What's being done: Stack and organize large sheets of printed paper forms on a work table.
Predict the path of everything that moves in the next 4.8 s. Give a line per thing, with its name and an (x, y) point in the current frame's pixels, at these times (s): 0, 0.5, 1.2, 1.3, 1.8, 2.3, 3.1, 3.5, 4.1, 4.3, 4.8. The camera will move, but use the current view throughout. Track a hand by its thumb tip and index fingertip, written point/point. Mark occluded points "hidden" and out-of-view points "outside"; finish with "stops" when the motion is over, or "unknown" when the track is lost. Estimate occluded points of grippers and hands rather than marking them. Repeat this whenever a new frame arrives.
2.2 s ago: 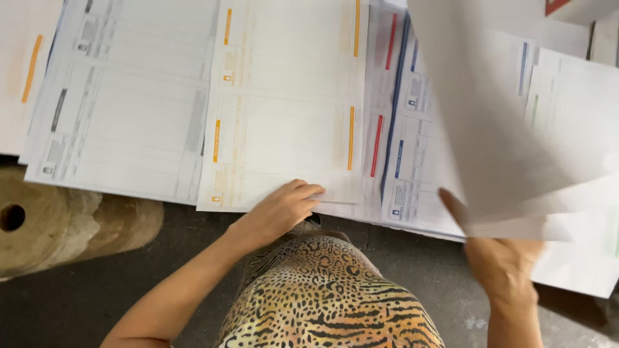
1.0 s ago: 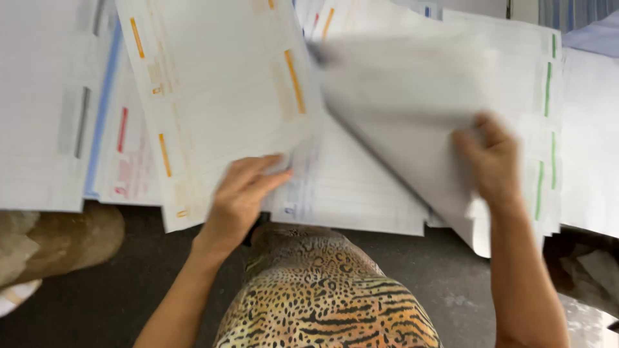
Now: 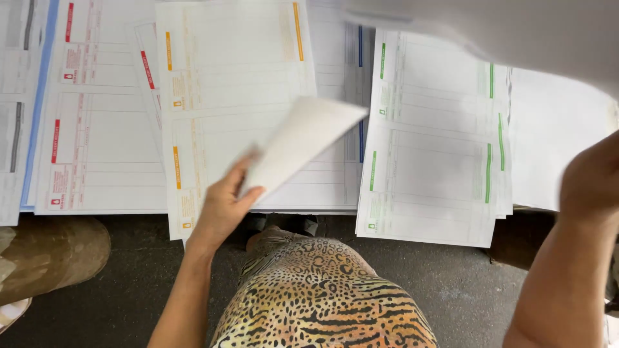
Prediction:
set of printed forms with orange top sheet: (513, 34) (438, 132) (398, 112) (394, 114) (395, 130) (538, 106) (397, 86) (471, 53) (463, 63) (498, 91) (548, 142)
set of printed forms with orange top sheet: (242, 116) (227, 86) (245, 79) (241, 76) (252, 93) (344, 110) hidden hidden hidden hidden hidden
green-printed form sheet: hidden hidden hidden hidden (369, 216) (401, 182) (401, 182) (401, 182) (401, 182) (401, 182) (416, 122)
left hand: (263, 189)/(253, 162) (224, 146)/(179, 113) (260, 147)/(270, 116) (255, 148)/(261, 116) (281, 156)/(297, 124) (346, 219)/(349, 212) (332, 119)/(298, 86) (296, 23)/outside (333, 13)/outside (372, 78)/(373, 37) (401, 188)/(413, 165)
right hand: (535, 114)/(524, 99) (422, 229)/(423, 223) (376, 221)/(377, 199) (376, 233)/(380, 209) (388, 215)/(399, 219) (523, 158)/(518, 138) (452, 93)/(443, 72) (604, 125)/outside (550, 130)/(590, 118) (573, 155)/(606, 143) (550, 197)/(571, 193)

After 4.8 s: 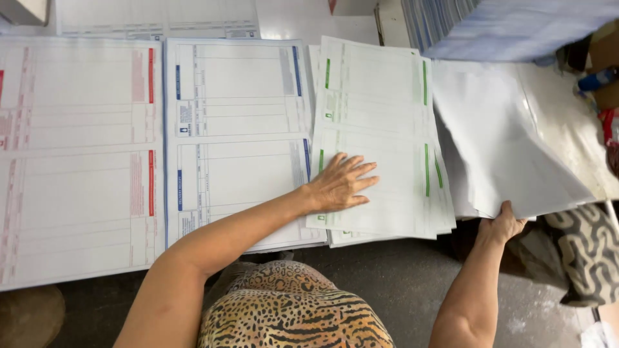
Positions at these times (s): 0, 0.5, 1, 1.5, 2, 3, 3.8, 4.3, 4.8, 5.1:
green-printed form sheet: (372, 140) (332, 202) stops
set of printed forms with orange top sheet: hidden hidden outside outside outside outside outside (158, 186) (141, 184) (133, 181)
left hand: (366, 203)/(376, 180) (212, 173)/(216, 160) outside outside outside outside outside outside outside (34, 290)/(30, 277)
right hand: (511, 201)/(530, 196) (450, 87)/(458, 73) outside outside outside (14, 254)/(21, 250) (69, 168)/(32, 150) (188, 278)/(188, 261) (180, 260)/(186, 257) (214, 205)/(230, 177)

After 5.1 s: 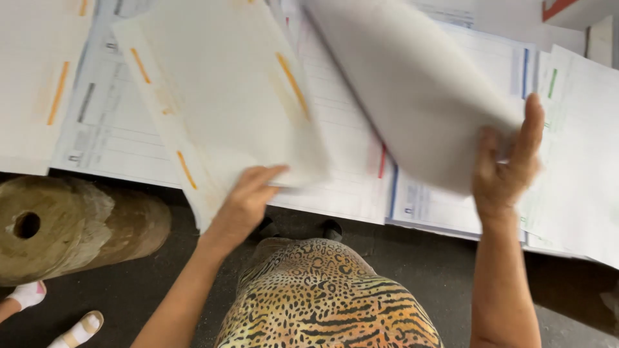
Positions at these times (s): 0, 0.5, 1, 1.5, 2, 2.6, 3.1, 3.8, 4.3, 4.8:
set of printed forms with orange top sheet: (421, 92) (461, 108) (472, 124) outside (561, 112) (582, 122) (591, 90) (593, 98) (587, 84) (581, 69)
set of printed forms with orange top sheet: (222, 106) (267, 101) (288, 99) (341, 89) (376, 90) (368, 81) (412, 79) (455, 83) hidden hidden
left hand: (277, 189)/(283, 175) (294, 213)/(301, 188) (297, 187)/(288, 183) (366, 166)/(392, 155) (378, 187)/(374, 188) (353, 148)/(341, 129) (471, 213)/(478, 204) (486, 176)/(487, 174) (402, 28)/outside outside
right hand: (482, 132)/(534, 100) (427, 230)/(442, 218) (457, 209)/(459, 210) outside (527, 203)/(546, 199) (596, 170)/(614, 137) (521, 184)/(511, 172) (525, 186)/(523, 158) unknown

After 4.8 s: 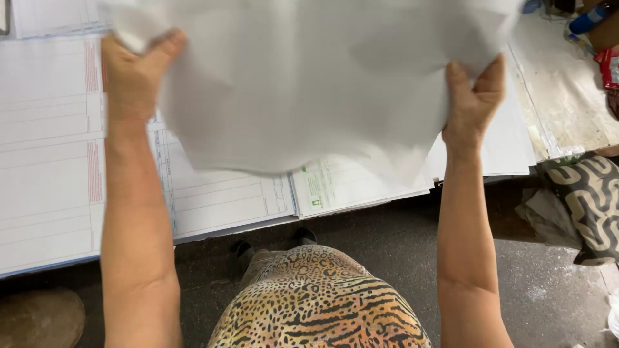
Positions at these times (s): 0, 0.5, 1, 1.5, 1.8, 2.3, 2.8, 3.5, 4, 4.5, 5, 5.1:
set of printed forms with orange top sheet: (314, 82) (289, 66) (284, 67) (444, 101) (476, 113) (462, 140) stops
left hand: (182, 41)/(174, 38) (140, 88)/(106, 66) (167, 112)/(71, 68) (209, 163)/(194, 138) (216, 173)/(209, 154) (181, 199)/(184, 185) outside outside outside outside outside outside
right hand: (443, 70)/(459, 51) (440, 87)/(458, 75) (402, 101)/(421, 75) (484, 162)/(496, 147) (489, 176)/(502, 167) (415, 135)/(419, 115) (226, 213)/(214, 202) (49, 278)/(28, 268) (46, 279)/outside (37, 293)/(17, 282) (30, 271)/(39, 265) (23, 271)/(39, 262)

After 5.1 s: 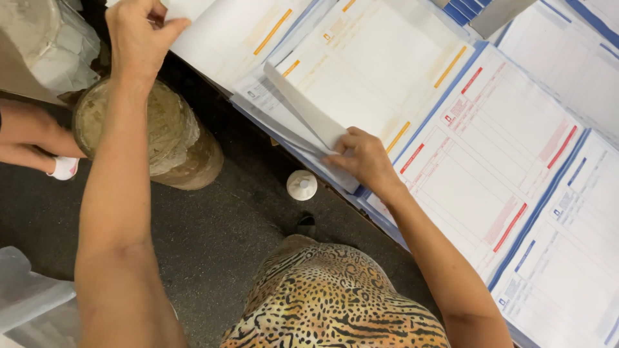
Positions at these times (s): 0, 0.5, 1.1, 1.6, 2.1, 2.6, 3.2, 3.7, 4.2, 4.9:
set of printed forms with orange top sheet: (368, 77) (424, 80) (469, 192) (500, 167) (530, 162) (611, 243) (570, 234) (566, 237) outside outside
set of printed forms with orange top sheet: (232, 34) (207, 27) (365, 81) (360, 59) (412, 51) (472, 154) (435, 131) (548, 172) (533, 208) (474, 180)
blue-printed form sheet: hidden hidden hidden hidden hidden hidden hidden hidden outside (545, 298)
left hand: (177, 26)/(165, 21) (172, 18)/(170, 6) (317, 163)/(329, 152) (299, 127)/(291, 123) (334, 99)/(341, 76) (402, 241)/(416, 230) (365, 167)/(363, 161) (451, 209)/(481, 194) (456, 284)/(467, 276) (409, 231)/(405, 222)
right hand: (328, 156)/(337, 158) (463, 111)/(466, 107) (426, 261)/(445, 261) (431, 264)/(442, 268) (507, 241)/(512, 223) (545, 304)/(547, 295) (502, 307)/(506, 308) (558, 296)/(561, 282) outside outside

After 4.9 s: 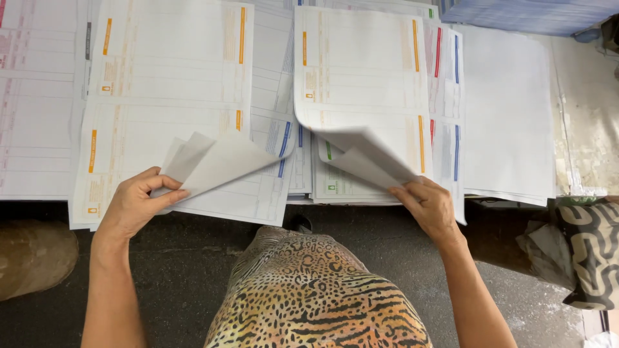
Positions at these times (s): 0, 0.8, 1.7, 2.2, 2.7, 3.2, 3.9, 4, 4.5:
set of printed forms with orange top sheet: (368, 106) (366, 73) (364, 75) (380, 77) (419, 85) (364, 77) (344, 62) (353, 61) (396, 89)
set of printed forms with orange top sheet: (169, 116) (294, 153) (315, 155) hidden hidden hidden hidden hidden hidden
blue-printed form sheet: (251, 179) (229, 119) stops
left hand: (185, 194)/(179, 189) (370, 191)/(378, 177) (368, 179)/(362, 181) (377, 127)/(370, 120) (244, 18)/outside (219, 18)/(218, 21) (190, 66)/(175, 54) (183, 63)/(165, 44) (247, 111)/(224, 72)
right hand: (396, 190)/(398, 192) (360, 142)/(346, 130) (402, 145)/(382, 138) (396, 124)/(392, 111) (557, 68)/(600, 30) (486, 106)/(519, 89) (447, 127)/(478, 109) (459, 126)/(477, 115) (469, 133)/(480, 113)

